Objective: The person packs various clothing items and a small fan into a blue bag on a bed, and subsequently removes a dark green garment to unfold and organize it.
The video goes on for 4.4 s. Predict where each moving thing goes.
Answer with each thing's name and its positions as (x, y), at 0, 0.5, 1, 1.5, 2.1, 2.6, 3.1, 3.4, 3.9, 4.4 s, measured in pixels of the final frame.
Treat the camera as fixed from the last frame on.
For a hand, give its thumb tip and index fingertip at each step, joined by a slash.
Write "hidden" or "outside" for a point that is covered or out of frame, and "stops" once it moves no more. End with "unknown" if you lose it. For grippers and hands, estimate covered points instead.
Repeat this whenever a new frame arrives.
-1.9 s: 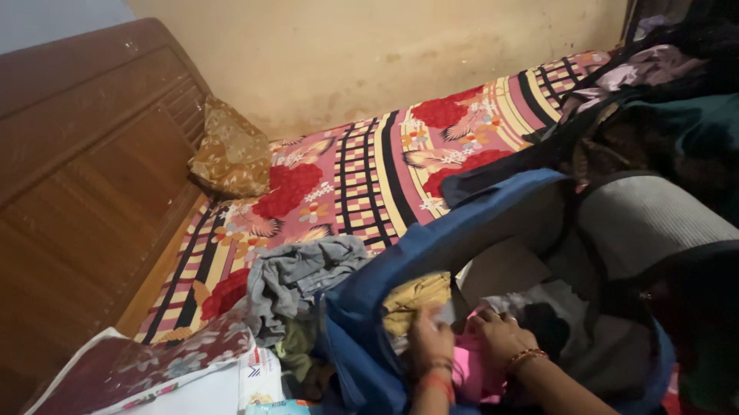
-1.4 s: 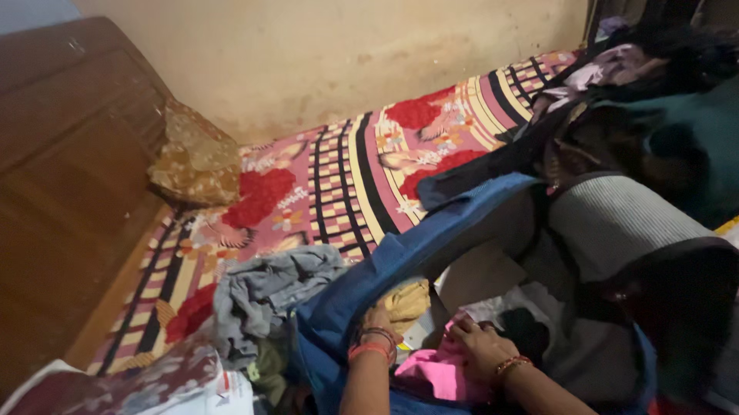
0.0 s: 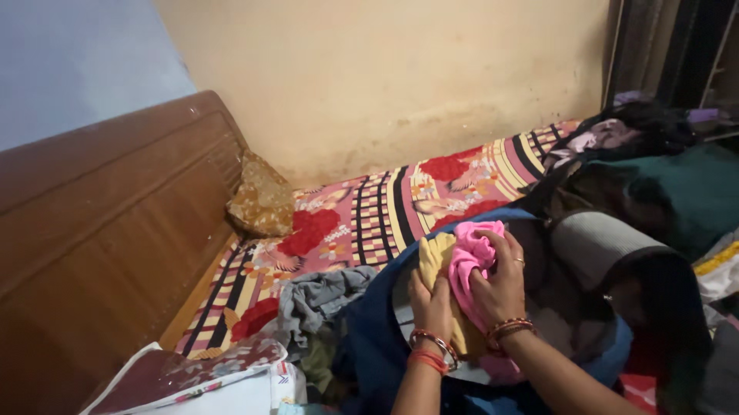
bundle of pink and tan clothes: (462, 271) (431, 213) (390, 200) (318, 220) (153, 313) (125, 405) (162, 408) stops
left hand: (443, 276)/(432, 266) (444, 237)/(382, 214) (406, 227)/(340, 199) (323, 250)/(258, 242) (139, 345)/(78, 356) outside (143, 347)/(35, 359) (271, 308)/(213, 286) (432, 305)/(428, 277) (492, 329)/(487, 307)
right hand: (474, 266)/(482, 234) (439, 247)/(440, 204) (425, 229)/(427, 142) (344, 242)/(333, 197) (189, 321)/(171, 275) (143, 396)/(107, 355) (195, 378)/(156, 343) (280, 324)/(268, 291) (449, 290)/(443, 279) (537, 345)/(547, 321)

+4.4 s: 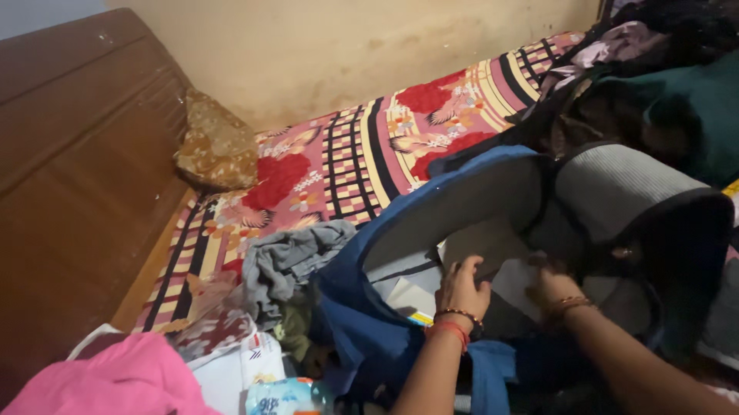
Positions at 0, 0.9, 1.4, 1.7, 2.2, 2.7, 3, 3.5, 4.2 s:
white paper sheet: (516, 286) (486, 271) (454, 204) (406, 182) (258, 189) (61, 307) outside outside outside
left hand: (487, 283)/(481, 258) (482, 280)/(461, 256) (483, 214)/(458, 184) (423, 189)/(418, 172) (257, 204)/(245, 197) (7, 341)/outside outside (124, 307)/outside (439, 242)/(421, 205)
right hand: (531, 289)/(540, 263) (505, 275)/(500, 266) (487, 204)/(470, 195) (453, 170)/(437, 155) (299, 215)/(286, 190) (36, 377)/(22, 339) outside (132, 349)/(103, 308) (420, 220)/(406, 205)

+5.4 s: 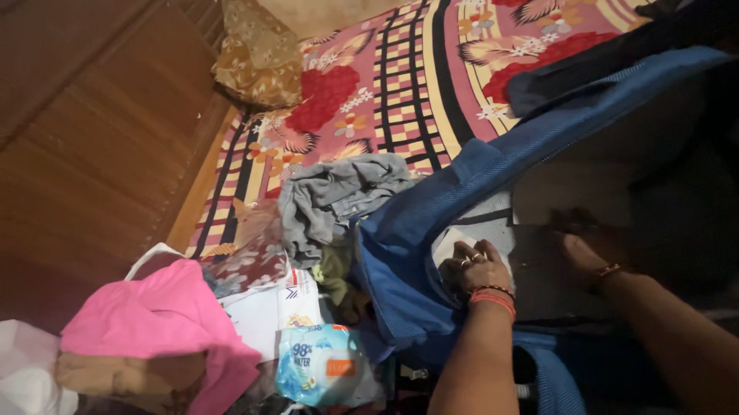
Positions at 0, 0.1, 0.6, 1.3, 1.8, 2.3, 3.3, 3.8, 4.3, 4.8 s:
printed cardboard pieces: (543, 248) (544, 244) (537, 248) (525, 201) (609, 208) (523, 146) (31, 262) (51, 409) stops
blue duffel bag: (554, 219) (554, 219) (554, 219) (554, 219) (554, 219) (554, 219) (554, 219) (554, 219) (554, 219) (579, 257)
left hand: (499, 277)/(478, 241) (493, 265)/(473, 239) (502, 243)/(492, 203) (569, 260)/(517, 204) (571, 257)/(514, 193) (501, 280)/(481, 177) outside outside (428, 334)/(418, 287) outside/(637, 343)
right hand: (565, 243)/(554, 220) (560, 239)/(551, 213) (551, 234)/(548, 208) (536, 236)/(524, 214) (572, 260)/(556, 199) (577, 207)/(649, 108) outside outside (442, 301)/(436, 247) (641, 341)/(609, 296)

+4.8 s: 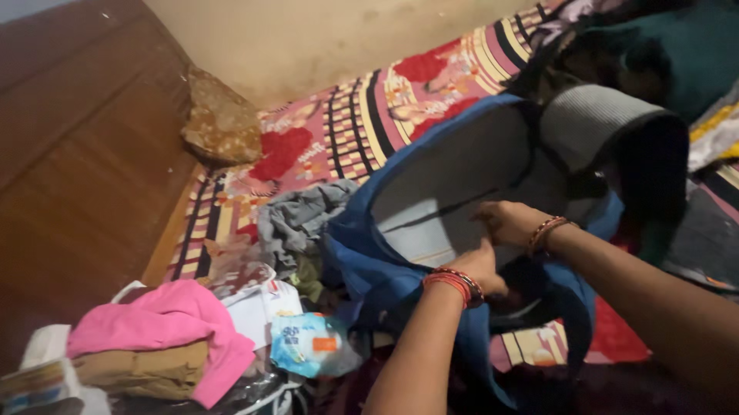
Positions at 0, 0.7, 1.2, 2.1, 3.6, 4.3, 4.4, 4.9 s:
blue duffel bag: (473, 225) (482, 210) (465, 208) (462, 210) (465, 220) stops
left hand: (501, 291)/(479, 224) (451, 183)/(448, 171) (453, 214)/(458, 204) (456, 239)/(457, 228) (464, 257)/(464, 247) (463, 276)/(461, 269) (460, 276)/(459, 265) (463, 279)/(459, 276)
right hand: (487, 232)/(470, 214) (498, 232)/(491, 226) (485, 237)/(489, 235) (501, 295)/(501, 279) (505, 270)/(506, 247) (523, 270)/(518, 257) (521, 266)/(515, 253) (498, 270)/(493, 264)

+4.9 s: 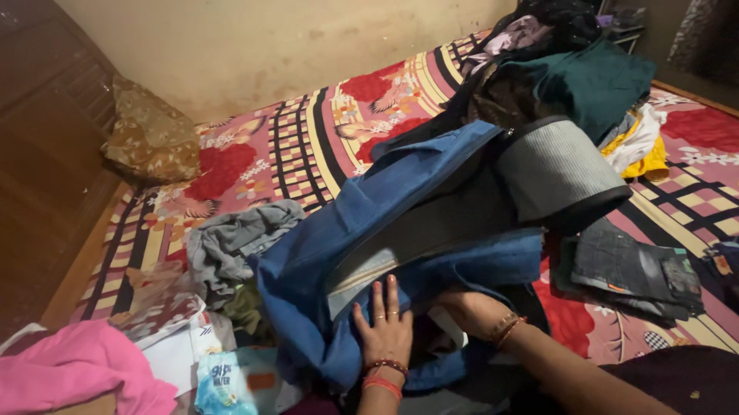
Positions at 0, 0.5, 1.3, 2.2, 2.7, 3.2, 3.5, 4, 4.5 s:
blue duffel bag: (404, 254) (404, 261) (402, 253) (404, 239) (410, 257) (408, 258) (381, 265) (374, 270) (395, 276)
left hand: (407, 320)/(403, 316) (401, 325)/(401, 302) (339, 294)/(373, 262) (325, 206)/(331, 202) (315, 221)/(302, 221) (286, 294)/(281, 287) (310, 359)/(311, 364) (324, 332)/(330, 333) (307, 347)/(308, 345)
right hand: (442, 310)/(436, 303) (407, 303)/(407, 271) (406, 224)/(414, 205) (417, 198)/(408, 217) (389, 205)/(385, 189) (319, 366)/(311, 335) (323, 366)/(302, 332) (342, 355)/(311, 322) (321, 378)/(308, 354)

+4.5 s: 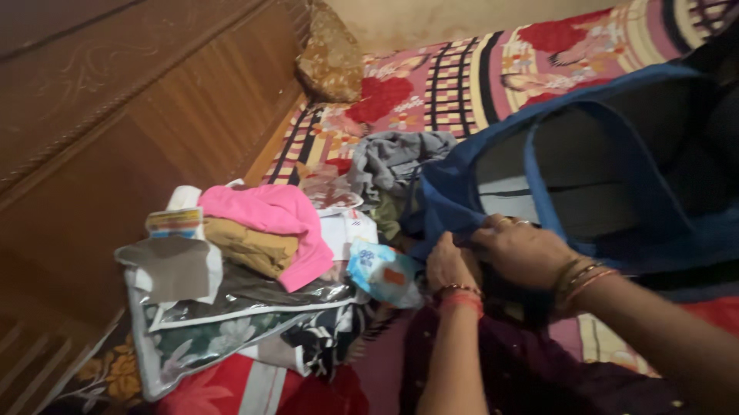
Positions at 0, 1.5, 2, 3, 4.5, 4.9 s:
blue duffel bag: (583, 196) (628, 199) (640, 213) (632, 197) (629, 206) (636, 203)
left hand: (461, 240)/(460, 240) (556, 228)/(542, 220) (528, 234)/(529, 228) (725, 216)/(706, 188) outside/(736, 165) outside/(700, 258)
right hand: (482, 258)/(472, 238) (573, 227)/(583, 221) (556, 240)/(565, 246) outside outside outside

